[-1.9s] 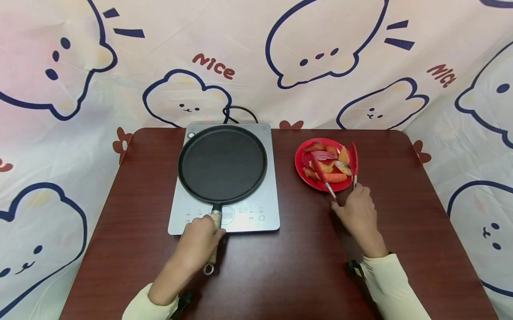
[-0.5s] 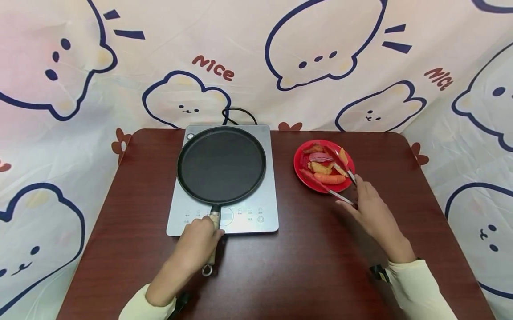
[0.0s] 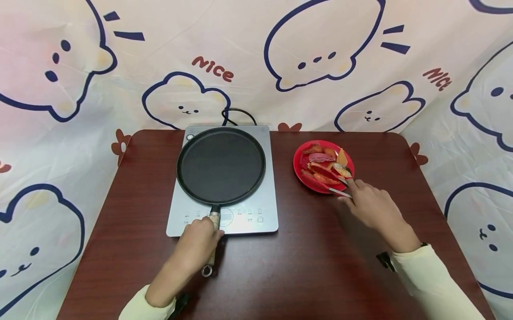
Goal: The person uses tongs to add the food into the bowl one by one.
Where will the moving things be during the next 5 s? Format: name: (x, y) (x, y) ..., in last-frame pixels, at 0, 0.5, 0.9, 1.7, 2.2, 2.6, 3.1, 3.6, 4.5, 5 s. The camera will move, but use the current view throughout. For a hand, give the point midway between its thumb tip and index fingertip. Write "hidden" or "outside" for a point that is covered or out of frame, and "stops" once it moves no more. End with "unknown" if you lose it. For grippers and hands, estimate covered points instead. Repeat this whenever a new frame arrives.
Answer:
red and steel tongs: (341, 187) (339, 181) (339, 179) (337, 178) (314, 159) (268, 139) (234, 132) (226, 133) (231, 135) (266, 134)
small reddish-brown meat piece: (307, 174) (307, 174) (306, 174) (304, 172) (277, 147) (231, 131) (207, 133) stops
right hand: (339, 193) (336, 187) (336, 188) (333, 184) (308, 163) (264, 145) (234, 138) (229, 137) (229, 139) (263, 137)

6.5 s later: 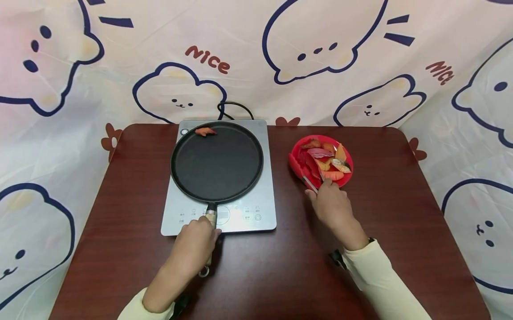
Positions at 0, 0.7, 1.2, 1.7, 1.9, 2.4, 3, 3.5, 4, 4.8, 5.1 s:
red and steel tongs: (316, 183) (363, 180) (362, 176) (361, 175) (362, 175) (349, 166) (284, 139) (258, 126) (251, 127) (245, 131) (246, 132)
orange sausage: (333, 175) (333, 175) (333, 175) (324, 175) (324, 174) (303, 164) (243, 137) (228, 130) stops
right hand: (313, 190) (364, 183) (361, 178) (362, 174) (365, 175) (347, 169) (281, 144) (258, 134) (251, 131) (245, 135) (246, 136)

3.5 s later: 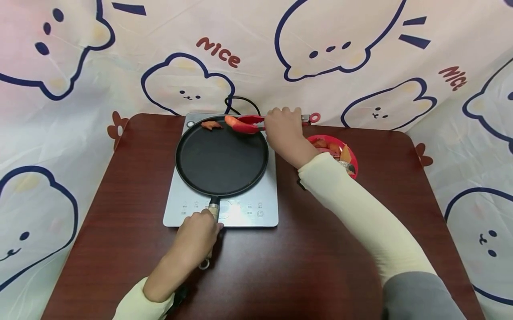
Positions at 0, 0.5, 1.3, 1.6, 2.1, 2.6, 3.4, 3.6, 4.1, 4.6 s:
red and steel tongs: (266, 123) (258, 123) (253, 127) (254, 128) (257, 128) (291, 132) (382, 180) (384, 184) stops
right hand: (265, 130) (258, 127) (252, 131) (254, 132) (256, 133) (286, 139) (372, 183) (375, 187) stops

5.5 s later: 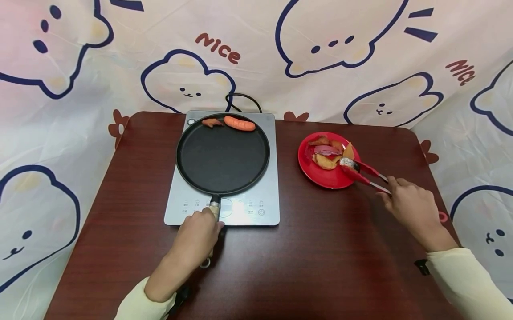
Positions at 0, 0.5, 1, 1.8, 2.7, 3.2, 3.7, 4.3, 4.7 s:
red and steel tongs: (386, 185) (381, 179) (354, 166) (303, 146) (240, 136) (228, 137) stops
silver and yellow fish piece: (350, 164) (342, 157) (314, 147) (264, 132) (205, 130) (197, 133) (199, 133) stops
right hand: (381, 191) (374, 182) (349, 170) (298, 151) (237, 144) (226, 147) (225, 146) stops

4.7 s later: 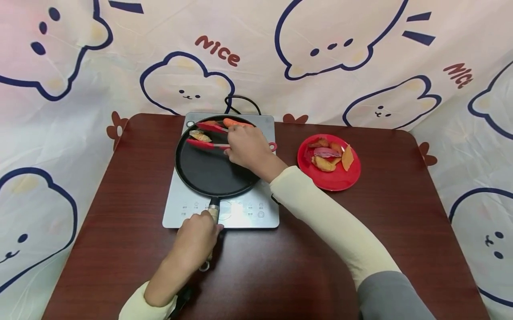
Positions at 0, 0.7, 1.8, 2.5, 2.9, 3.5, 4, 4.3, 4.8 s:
red and steel tongs: (226, 139) (285, 154) (361, 181) (361, 175) (357, 172) (357, 175) (358, 177) (350, 171) (310, 152)
golden chicken wing: (325, 164) (325, 164) (325, 164) (325, 164) (325, 164) (324, 165) (320, 165) (310, 158) (271, 144)
right hand: (224, 144) (281, 158) (356, 184) (356, 179) (352, 176) (353, 179) (350, 179) (340, 172) (302, 157)

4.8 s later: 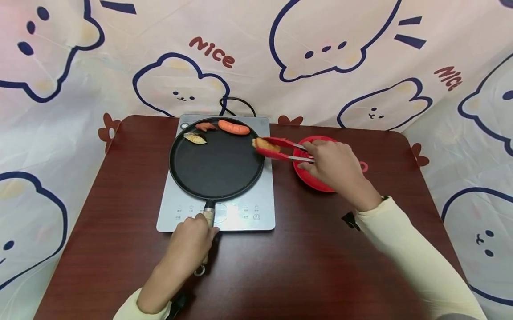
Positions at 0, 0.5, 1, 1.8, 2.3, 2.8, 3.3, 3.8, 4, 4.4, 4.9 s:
red and steel tongs: (305, 154) (261, 145) (245, 143) (239, 142) (242, 142) (287, 139) (334, 165) (330, 183) (325, 181) (322, 180) (337, 184)
golden chicken wing: (266, 146) (230, 142) (222, 141) stops
right hand: (297, 158) (258, 155) (243, 150) (235, 149) (241, 154) (282, 144) (330, 168) (323, 194) (317, 196) (313, 193) (329, 185)

